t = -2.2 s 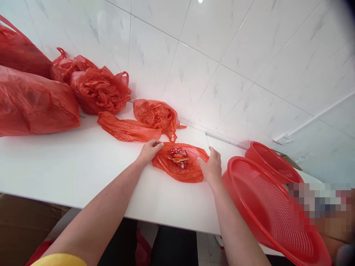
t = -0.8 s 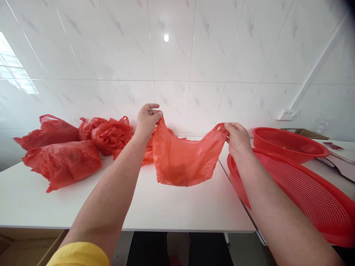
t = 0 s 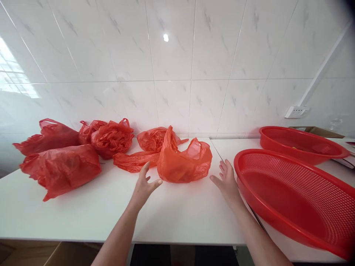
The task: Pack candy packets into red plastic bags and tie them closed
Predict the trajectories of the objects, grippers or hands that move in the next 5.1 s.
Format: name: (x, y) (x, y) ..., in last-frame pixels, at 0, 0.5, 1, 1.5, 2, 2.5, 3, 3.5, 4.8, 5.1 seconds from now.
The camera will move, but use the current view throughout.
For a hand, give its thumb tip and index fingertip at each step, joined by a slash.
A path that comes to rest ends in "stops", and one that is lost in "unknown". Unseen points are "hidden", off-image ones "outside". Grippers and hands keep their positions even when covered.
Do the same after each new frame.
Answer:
red plastic bag: (184, 163) (185, 168) (188, 168) (189, 176) (188, 179) (191, 181) (189, 183) (187, 182) (193, 169) (192, 170)
left hand: (161, 178)/(151, 162) (178, 154)/(175, 153) (172, 152)/(172, 151) (176, 158)/(178, 162) (172, 158)/(175, 166) (187, 166)/(186, 160) (191, 170)/(189, 161) (180, 160)/(180, 163) (173, 160)/(173, 162) (177, 161)/(174, 156)
right hand: (211, 175)/(225, 160) (188, 161)/(188, 158) (205, 149)/(204, 147) (196, 158)/(192, 160) (197, 155)/(190, 163) (190, 159)/(192, 167) (189, 160)/(187, 166) (191, 161)/(182, 167) (214, 161)/(216, 157) (210, 159)/(211, 158)

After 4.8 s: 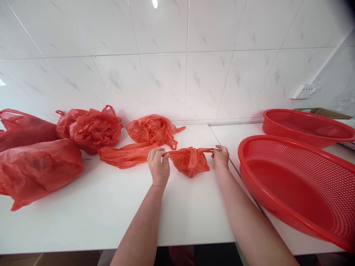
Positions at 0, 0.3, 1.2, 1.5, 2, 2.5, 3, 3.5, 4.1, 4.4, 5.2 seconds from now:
red plastic bag: (190, 161) (189, 162) (148, 179) (88, 181) (83, 186) stops
red plastic bag: (125, 155) (125, 155) (125, 155) (125, 155) (137, 158) (172, 171) (172, 148) (179, 155) (169, 157) (165, 157) (185, 169)
left hand: (167, 153)/(167, 156) (172, 154)/(168, 148) (140, 170)/(139, 168) (88, 175)/(45, 174) (160, 166)/(156, 154) (170, 159)/(164, 149) (152, 153)/(149, 150) (161, 170)/(157, 174) (147, 170)/(139, 172) (151, 164)/(147, 165) (170, 179)/(163, 186)
right hand: (214, 151)/(216, 146) (209, 148)/(210, 147) (191, 152)/(189, 154) (189, 154)/(188, 154) (188, 153)/(186, 157) (192, 156)/(190, 154) (201, 147)/(201, 145) (207, 143)/(206, 145) (198, 153)/(200, 140) (189, 160)/(188, 160) (209, 143)/(208, 147)

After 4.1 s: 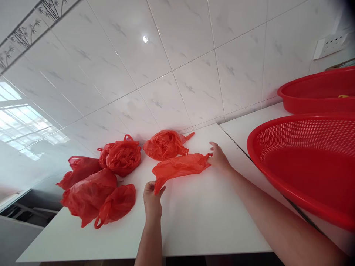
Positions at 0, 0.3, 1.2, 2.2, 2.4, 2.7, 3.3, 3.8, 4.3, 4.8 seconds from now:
red plastic bag: (180, 167) (176, 168) (196, 177) (194, 182) (194, 183) (192, 174) (200, 175) (200, 172) (197, 170) (197, 171)
left hand: (161, 184)/(156, 186) (163, 177)/(160, 179) (181, 189)/(177, 196) (158, 186)/(157, 182) (190, 186)/(197, 185) (180, 186)/(180, 163) (189, 186)/(194, 170) (191, 173)/(194, 165) (206, 195)/(210, 193) (188, 167)/(176, 157)
right hand: (207, 158)/(207, 144) (199, 167)/(198, 167) (213, 146)/(214, 149) unknown

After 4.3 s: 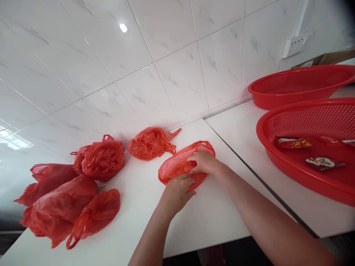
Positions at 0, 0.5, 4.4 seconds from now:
left hand: (194, 190)/(197, 188) (174, 164)/(162, 155) (170, 168)/(163, 162)
right hand: (190, 172)/(190, 165) (189, 167)/(191, 152) unknown

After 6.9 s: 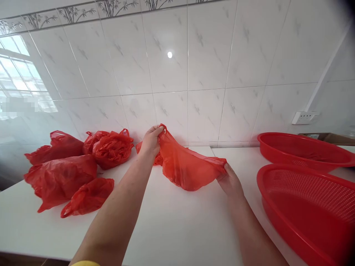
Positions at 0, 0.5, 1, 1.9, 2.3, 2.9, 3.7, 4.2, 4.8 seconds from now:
red plastic bag: (189, 167) (193, 171) (190, 181) (194, 183) (191, 190) (190, 194) (194, 204) stops
left hand: (164, 128)/(161, 131) (158, 161)/(155, 151) (177, 173)/(179, 169) (174, 176)/(177, 170) (176, 174)/(178, 172) (177, 180)/(175, 173) (191, 186)/(191, 177) (184, 179)/(183, 183) (188, 183)/(188, 184)
right hand: (225, 162)/(218, 160) (235, 165)/(222, 155) (204, 170)/(201, 169) (222, 163)/(224, 163) (214, 164)/(206, 167) (196, 173)/(193, 178) (191, 174)/(192, 180) (194, 174)/(187, 178) (196, 182)/(191, 176)

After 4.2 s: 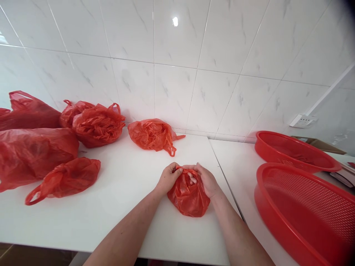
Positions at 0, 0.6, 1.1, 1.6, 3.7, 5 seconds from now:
red plastic bag: (69, 177) (69, 177) (69, 177) (69, 177) outside hidden
red plastic bag: (189, 194) (191, 193) (190, 180) (186, 171) outside hidden
left hand: (182, 169)/(180, 173) (187, 174)/(187, 175) (173, 166)/(175, 166) (162, 163)/(164, 160) outside (162, 150)/(160, 144)
right hand: (195, 166)/(187, 169) (195, 173)/(190, 166) (212, 165)/(215, 161) (212, 165)/(213, 163) (187, 174)/(186, 173) (190, 169)/(186, 170)

